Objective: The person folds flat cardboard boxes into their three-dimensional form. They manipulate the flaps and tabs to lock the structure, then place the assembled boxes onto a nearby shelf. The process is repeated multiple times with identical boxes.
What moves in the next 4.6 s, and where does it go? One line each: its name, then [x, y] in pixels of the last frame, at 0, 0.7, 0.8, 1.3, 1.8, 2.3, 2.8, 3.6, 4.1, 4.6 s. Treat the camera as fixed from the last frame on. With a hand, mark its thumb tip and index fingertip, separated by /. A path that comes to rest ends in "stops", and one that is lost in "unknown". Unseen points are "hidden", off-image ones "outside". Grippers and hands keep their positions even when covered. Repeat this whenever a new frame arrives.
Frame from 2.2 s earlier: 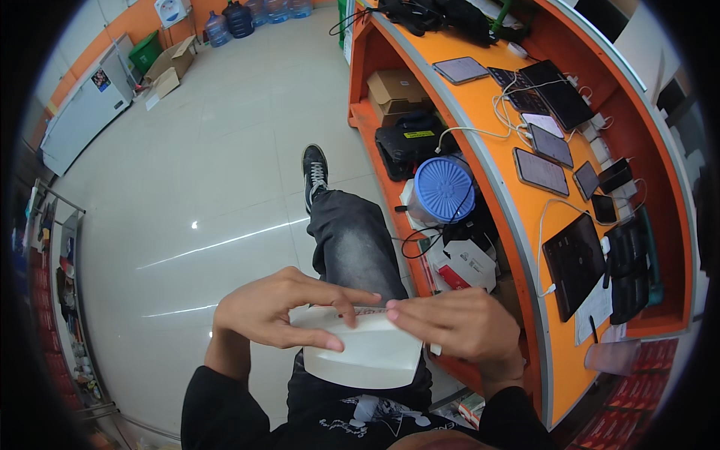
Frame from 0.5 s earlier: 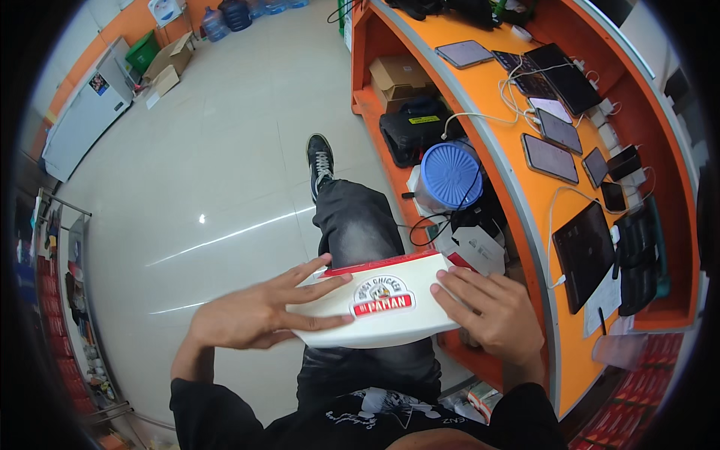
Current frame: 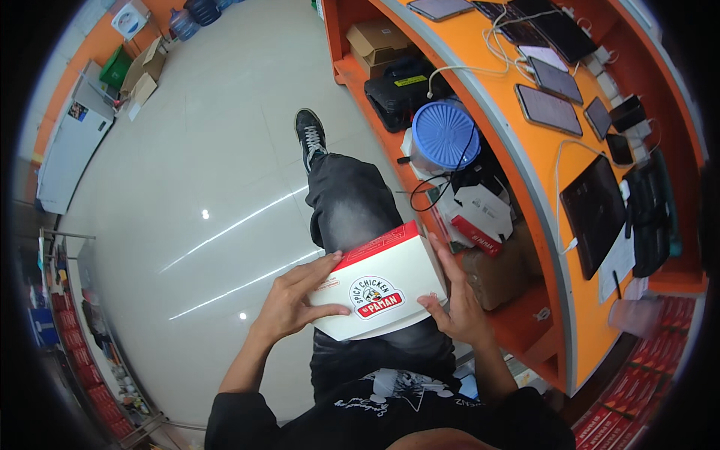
red and white cardboard food box: [375, 283] [373, 316] [377, 317] [371, 317] [368, 283] [338, 276] [331, 255] [349, 235] [349, 245] [352, 248]
left hand: [344, 318]/[339, 256] [387, 299]/[386, 260] [389, 301]/[385, 261] [378, 300]/[378, 260] [347, 266]/[335, 238] [310, 301]/[312, 245] [247, 281]/[260, 258] [353, 276]/[318, 211] [366, 296]/[305, 216] [369, 307]/[314, 223]
right hand: [418, 301]/[432, 255] [400, 313]/[406, 258] [403, 318]/[415, 261] [394, 309]/[403, 265] [405, 289]/[419, 238] [330, 302]/[312, 255] [380, 275]/[398, 211] [349, 295]/[387, 200] [355, 296]/[378, 204] [353, 297]/[366, 217]

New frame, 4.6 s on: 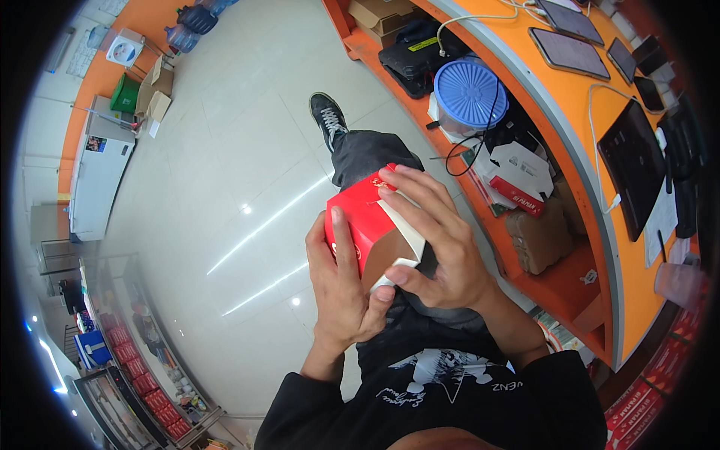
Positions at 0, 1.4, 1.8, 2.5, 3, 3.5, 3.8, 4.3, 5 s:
red and white cardboard food box: [375, 227] [385, 239] [381, 250] [338, 175] [472, 132] hidden outside outside outside
left hand: [399, 289]/[332, 206] [353, 250]/[346, 211] [355, 232]/[346, 192] [314, 219]/[320, 195] [513, 272]/[473, 201] [463, 62]/[466, 49] [399, 133]/[394, 130] [396, 132]/[389, 130] [386, 121]/[381, 119]
right hand: [382, 279]/[387, 191] [411, 211]/[393, 178] [389, 230]/[377, 199] [397, 251]/[430, 178] [529, 298]/[617, 265] unknown

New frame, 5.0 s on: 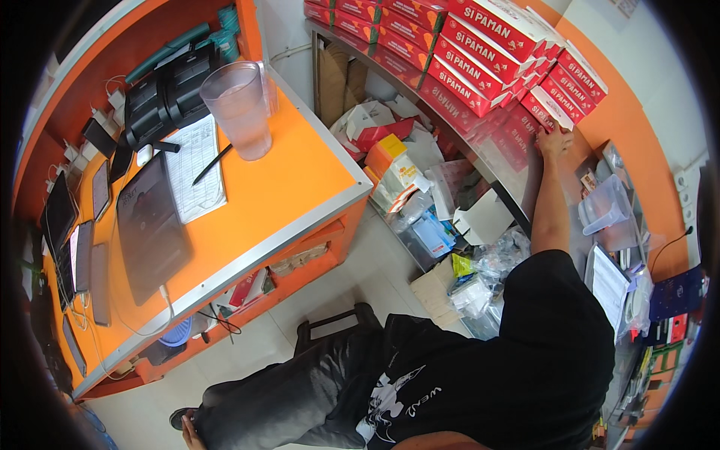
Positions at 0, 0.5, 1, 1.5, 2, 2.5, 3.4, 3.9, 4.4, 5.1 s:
red and white cardboard food box: [548, 110] [540, 137] [540, 137] [540, 137] [540, 137] [540, 137] hidden hidden hidden hidden
red and white cardboard food box: [238, 292] [238, 292] [226, 293] [234, 268] [207, 286] [170, 434] outside outside outside outside
left hand: [184, 419]/[188, 412] [193, 419]/[193, 411] [182, 414]/[188, 413] [177, 402]/[185, 405] [181, 409]/[188, 406] outside outside outside outside outside
right hand: [540, 127]/[550, 117] [517, 69]/[529, 62] [246, 292]/[235, 295] [249, 258]/[247, 259] [225, 279]/[219, 277] [219, 425]/[208, 433] [95, 167]/[100, 150] [121, 157]/[126, 135] [125, 159]/[132, 133] [119, 125]/[96, 98]

